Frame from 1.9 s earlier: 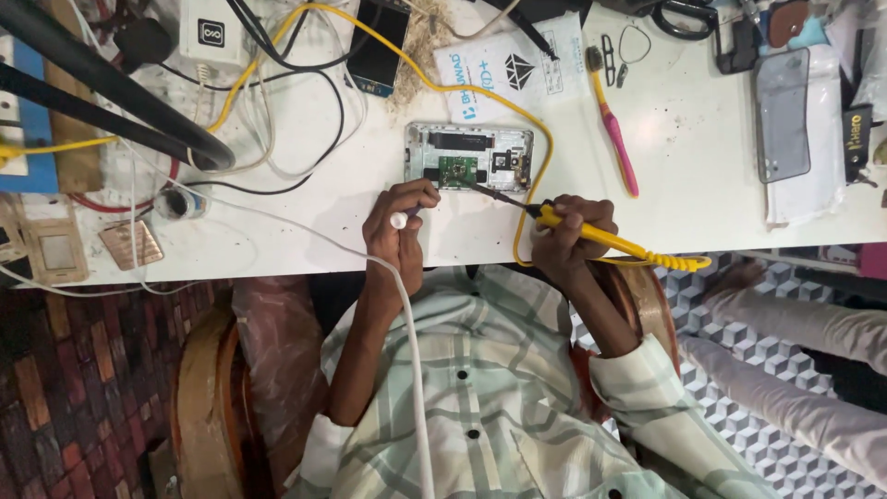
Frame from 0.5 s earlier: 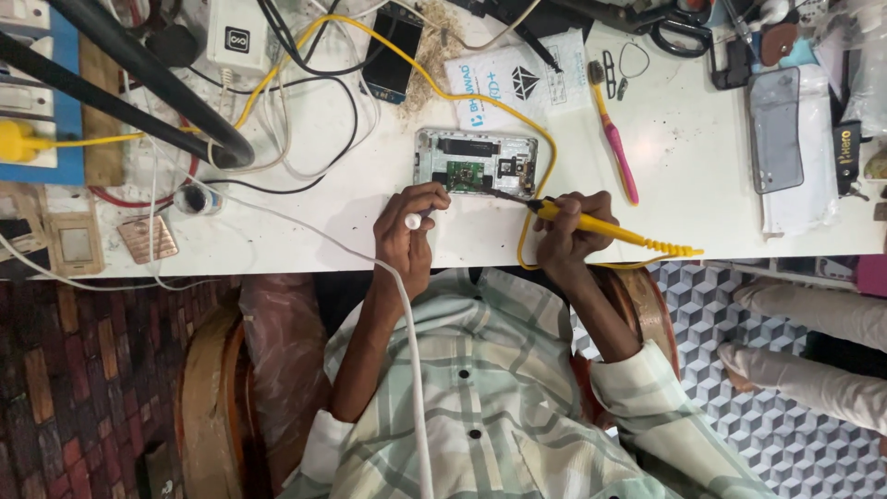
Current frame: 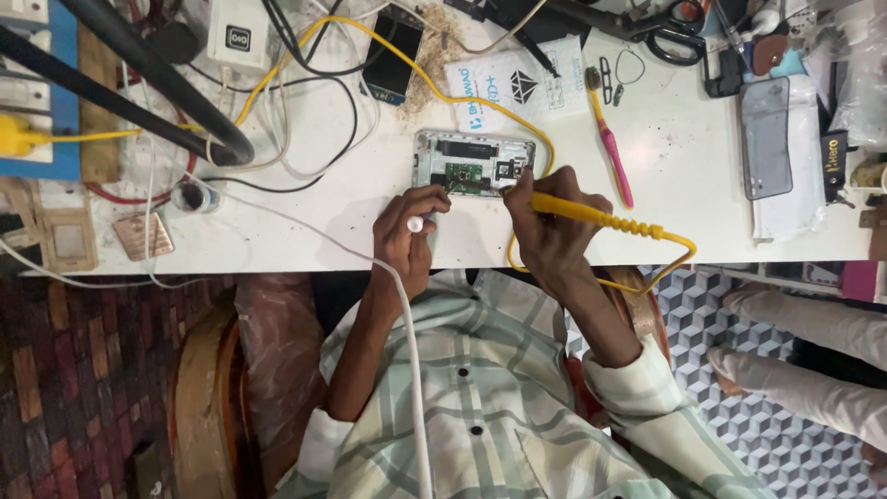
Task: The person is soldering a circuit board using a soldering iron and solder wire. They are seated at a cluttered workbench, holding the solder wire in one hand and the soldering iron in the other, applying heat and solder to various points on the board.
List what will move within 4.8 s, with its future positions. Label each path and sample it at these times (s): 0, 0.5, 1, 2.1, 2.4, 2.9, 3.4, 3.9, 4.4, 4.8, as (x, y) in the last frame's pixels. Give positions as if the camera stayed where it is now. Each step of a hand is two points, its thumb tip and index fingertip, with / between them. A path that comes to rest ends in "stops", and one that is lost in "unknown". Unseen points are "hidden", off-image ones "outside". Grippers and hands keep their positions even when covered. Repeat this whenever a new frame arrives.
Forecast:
yellow soldering iron: (568, 209) (609, 199) (595, 214) (591, 221) (588, 221) (582, 224) (575, 228) stops
thin white-capped tool: (416, 223) (417, 226) (409, 224) (419, 241) (418, 238) stops
right hand: (523, 186)/(518, 176) (604, 176)/(596, 187) (596, 200)/(587, 203) (601, 209)/(584, 208) (594, 214)/(582, 210) (580, 218)/(571, 210) (569, 222)/(561, 213) (561, 223)/(557, 214) stops

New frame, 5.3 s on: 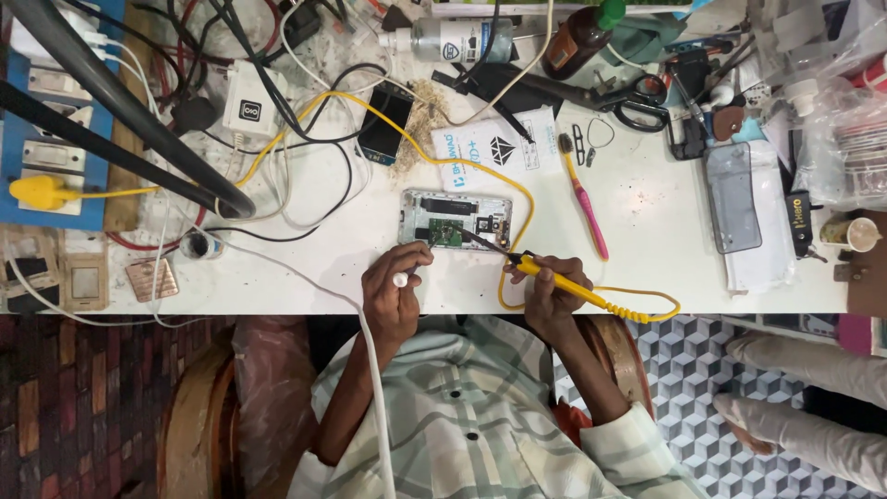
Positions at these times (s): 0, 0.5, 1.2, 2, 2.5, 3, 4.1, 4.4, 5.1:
yellow soldering iron: (552, 277) (551, 272) (547, 281) (555, 246) (556, 260) (555, 264) (557, 260) stops
thin white-capped tool: (402, 279) (401, 275) (405, 280) (390, 262) (385, 256) (384, 259) (388, 261) stops
right hand: (542, 267)/(539, 263) (542, 263)/(541, 257) (532, 260)/(532, 260) (545, 226)/(545, 236) (556, 251)/(550, 251) (555, 250)/(549, 252) (559, 250)/(552, 251) stops

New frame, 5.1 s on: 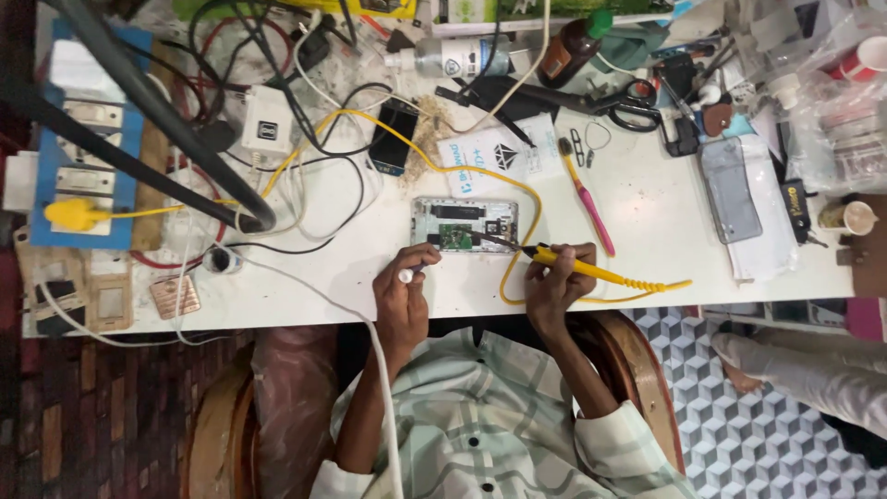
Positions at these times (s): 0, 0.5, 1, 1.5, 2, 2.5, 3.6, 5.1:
yellow soldering iron: (568, 263) (563, 272) (547, 268) (582, 271) (572, 269) (571, 267) (568, 270) (575, 273)
right hand: (567, 252)/(558, 256) (557, 260)/(554, 266) (510, 255)/(520, 250) (594, 260)/(587, 255) (579, 261)/(565, 258) (573, 254)/(560, 257) (568, 257)/(558, 260) (578, 260)/(566, 265)

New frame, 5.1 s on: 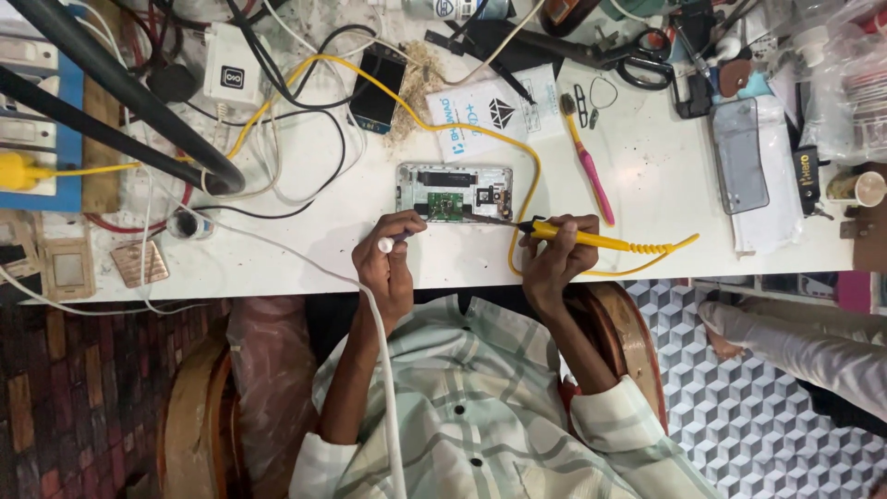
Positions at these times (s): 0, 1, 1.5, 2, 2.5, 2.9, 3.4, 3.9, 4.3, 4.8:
thin white-capped tool: (387, 244) (390, 239) (397, 247) (412, 264) (396, 257) (392, 248) stops
left hand: (400, 236)/(417, 225) (402, 232)/(417, 225) (408, 234)/(419, 230) (416, 251)/(429, 241) (405, 242)/(417, 231) (404, 236)/(416, 226) stops

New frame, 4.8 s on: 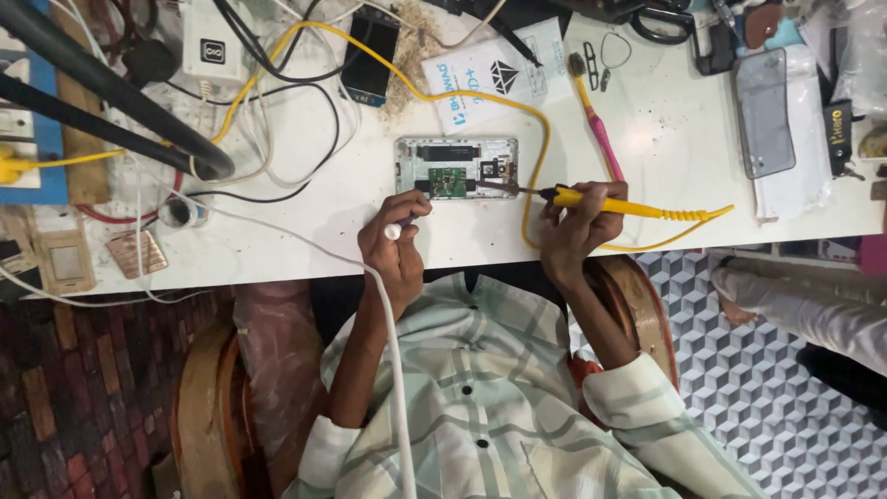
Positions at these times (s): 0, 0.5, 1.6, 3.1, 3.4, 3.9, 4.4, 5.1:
yellow soldering iron: (590, 202) (589, 201) (590, 206) (567, 205) (563, 208) (580, 203) (618, 204) (597, 200)
right hand: (602, 189)/(583, 193) (595, 189)/(581, 193) (595, 189)/(579, 195) (511, 186)/(516, 177) (504, 185)/(514, 184) (527, 184)/(534, 189) (617, 186)/(607, 189) (594, 188)/(591, 191)

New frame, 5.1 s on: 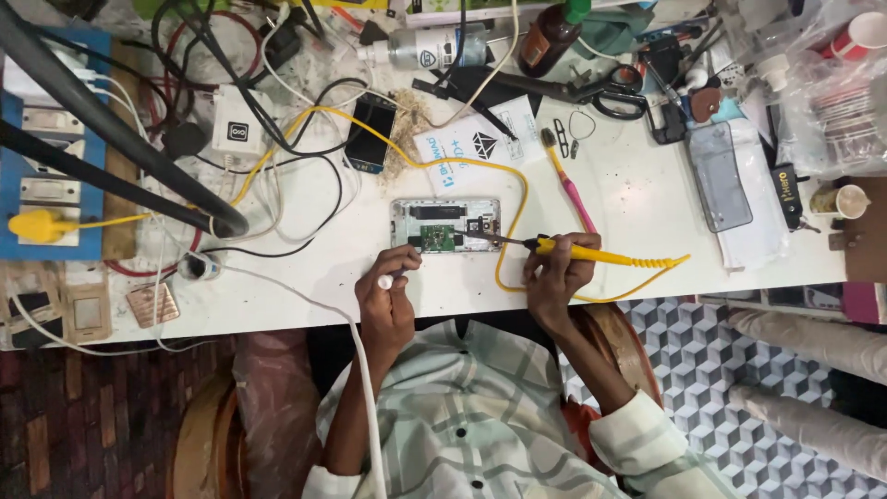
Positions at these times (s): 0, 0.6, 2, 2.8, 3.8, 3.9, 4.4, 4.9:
yellow soldering iron: (568, 249) (552, 256) (547, 266) stops
right hand: (563, 238)/(562, 242) (541, 244)/(545, 248) (534, 257)/(532, 261) stops

